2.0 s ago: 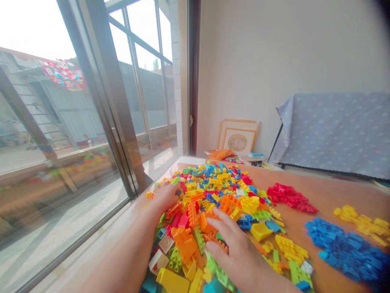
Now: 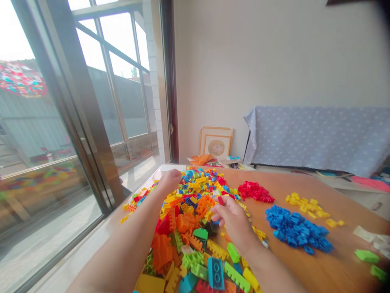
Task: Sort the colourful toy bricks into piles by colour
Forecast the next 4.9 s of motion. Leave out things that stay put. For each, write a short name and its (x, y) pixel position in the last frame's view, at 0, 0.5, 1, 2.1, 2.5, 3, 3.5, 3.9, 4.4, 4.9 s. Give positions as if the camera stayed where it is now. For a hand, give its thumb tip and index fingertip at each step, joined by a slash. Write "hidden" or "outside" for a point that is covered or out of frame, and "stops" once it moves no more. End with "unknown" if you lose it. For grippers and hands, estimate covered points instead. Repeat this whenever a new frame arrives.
handful of small red bricks: (221, 201) (222, 202) (225, 199) (235, 219) (231, 220) (225, 212) hidden hidden hidden (255, 238)
left hand: (182, 177)/(181, 177) (182, 184)/(183, 183) (190, 172)/(186, 174) (222, 217)/(220, 215) (221, 223)/(220, 220) (225, 231)/(222, 224) outside outside (256, 291)/(253, 274) (240, 243)/(237, 232)
right hand: (216, 203)/(214, 203) (219, 205)/(216, 205) (220, 201)/(218, 202) (226, 214)/(223, 215) (219, 217)/(217, 217) (229, 209)/(232, 217) (254, 195)/(259, 208) (253, 194)/(259, 206) (253, 199)/(261, 213) (241, 233)/(242, 236)

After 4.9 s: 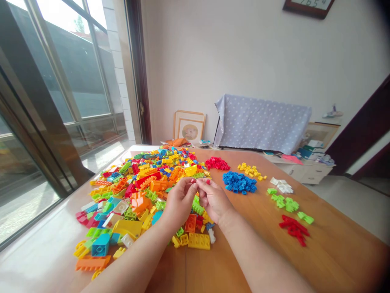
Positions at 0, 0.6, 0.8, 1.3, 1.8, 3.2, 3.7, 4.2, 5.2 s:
handful of small red bricks: (208, 182) (218, 191) (206, 194) (211, 199) (243, 199) hidden hidden hidden hidden
small bunch of long red bricks: (294, 229) (294, 229) (294, 229) (294, 229) (294, 229) (272, 217) (263, 210) (259, 210) (251, 208)
left hand: (198, 186)/(197, 182) (207, 190)/(208, 186) (208, 190)/(208, 186) (211, 193)/(211, 188) (211, 192)/(208, 184) (201, 187)/(200, 189) (200, 185)/(198, 184) (199, 185)/(198, 185) (170, 167)/(171, 167)
right hand: (199, 179)/(201, 184) (207, 188)/(208, 192) (214, 188)/(214, 192) (212, 192)/(213, 194) (235, 196)/(234, 198) (253, 208)/(251, 204) (283, 201)/(277, 198) (268, 208)/(266, 202) (246, 207)/(249, 198)

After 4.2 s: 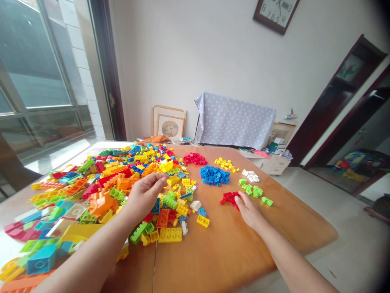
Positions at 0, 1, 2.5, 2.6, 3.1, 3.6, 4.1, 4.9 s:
small bunch of long red bricks: (230, 199) (224, 199) (221, 198) (221, 198) (216, 194) (218, 196) (216, 190) (216, 190)
left hand: (169, 179)/(169, 180) (135, 161)/(138, 162) (101, 158)/(103, 158) (107, 158)/(108, 158) (112, 157)/(113, 158) (112, 157)/(114, 159) (121, 160)/(122, 161) (144, 172)/(145, 172)
right hand: (237, 197)/(236, 192) (220, 198)/(223, 190) (222, 174)/(219, 175) (227, 168)/(224, 170) (212, 194)/(219, 187) (216, 197)/(218, 190) (213, 189)/(210, 187) (181, 189)/(176, 189)

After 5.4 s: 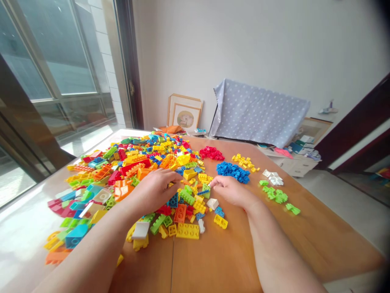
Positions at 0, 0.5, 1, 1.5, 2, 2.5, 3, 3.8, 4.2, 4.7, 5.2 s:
handful of small yellow bricks: hidden hidden hidden hidden hidden hidden hidden (194, 185) (220, 183) hidden hidden
left hand: (180, 185)/(184, 184) (184, 199)/(187, 196) (173, 188)/(173, 189) (185, 200)/(189, 197) (175, 189)/(175, 188) (185, 211)/(186, 208) (189, 188)/(186, 174) (194, 182)/(187, 170) (194, 196)/(201, 193) (186, 200)/(182, 205) (187, 200)/(193, 202)
right hand: (216, 188)/(210, 188) (219, 199)/(216, 199) (219, 209)/(211, 209) (216, 209)/(213, 210) (213, 200)/(212, 200) (205, 202)/(199, 203) (199, 196)/(195, 193) (194, 188)/(194, 187) (216, 171)/(214, 174) (202, 190)/(201, 193) (197, 190)/(199, 195)

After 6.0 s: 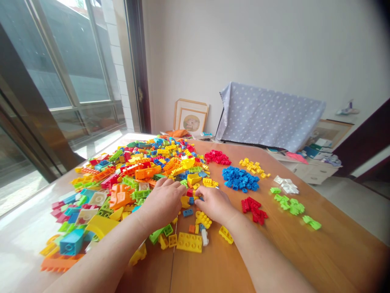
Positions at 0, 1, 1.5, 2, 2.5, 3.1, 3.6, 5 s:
handful of small yellow bricks: hidden (201, 192) (240, 184) (243, 183) (244, 183) (248, 182) (241, 184) hidden
left hand: (181, 199)/(183, 200) (195, 194)/(202, 189) (196, 193)/(201, 191) (248, 241)/(238, 212) (215, 200)/(214, 190) (231, 207)/(224, 187) (218, 190)/(216, 185) (192, 178)/(189, 178)
right hand: (197, 202)/(197, 197) (204, 184)/(203, 188) (236, 172)/(236, 177) (240, 170)/(238, 175) (241, 169)/(239, 175) (245, 167)/(242, 173) (236, 175)/(235, 179) (220, 201)/(218, 202)

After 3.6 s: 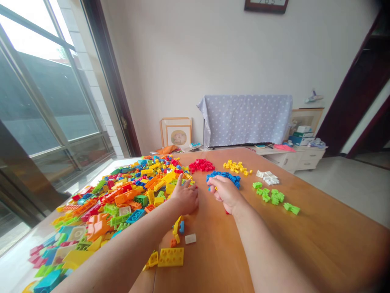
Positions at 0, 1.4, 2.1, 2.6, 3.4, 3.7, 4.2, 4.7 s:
handful of small yellow bricks: (216, 188) hidden (202, 211) stops
left hand: (201, 198)/(200, 193) (161, 194)/(163, 193) (130, 190)/(137, 188) (132, 190)/(137, 191) (132, 190)/(137, 191) (132, 191)/(137, 192) (127, 189)/(133, 188) (91, 177)/(102, 173)
right hand: (209, 180)/(210, 185) (204, 209)/(202, 210) (204, 202)/(202, 201) (205, 204)/(199, 200) (202, 198)/(199, 190) (200, 196)/(198, 188) (208, 192)/(207, 196) (208, 196)/(210, 202)

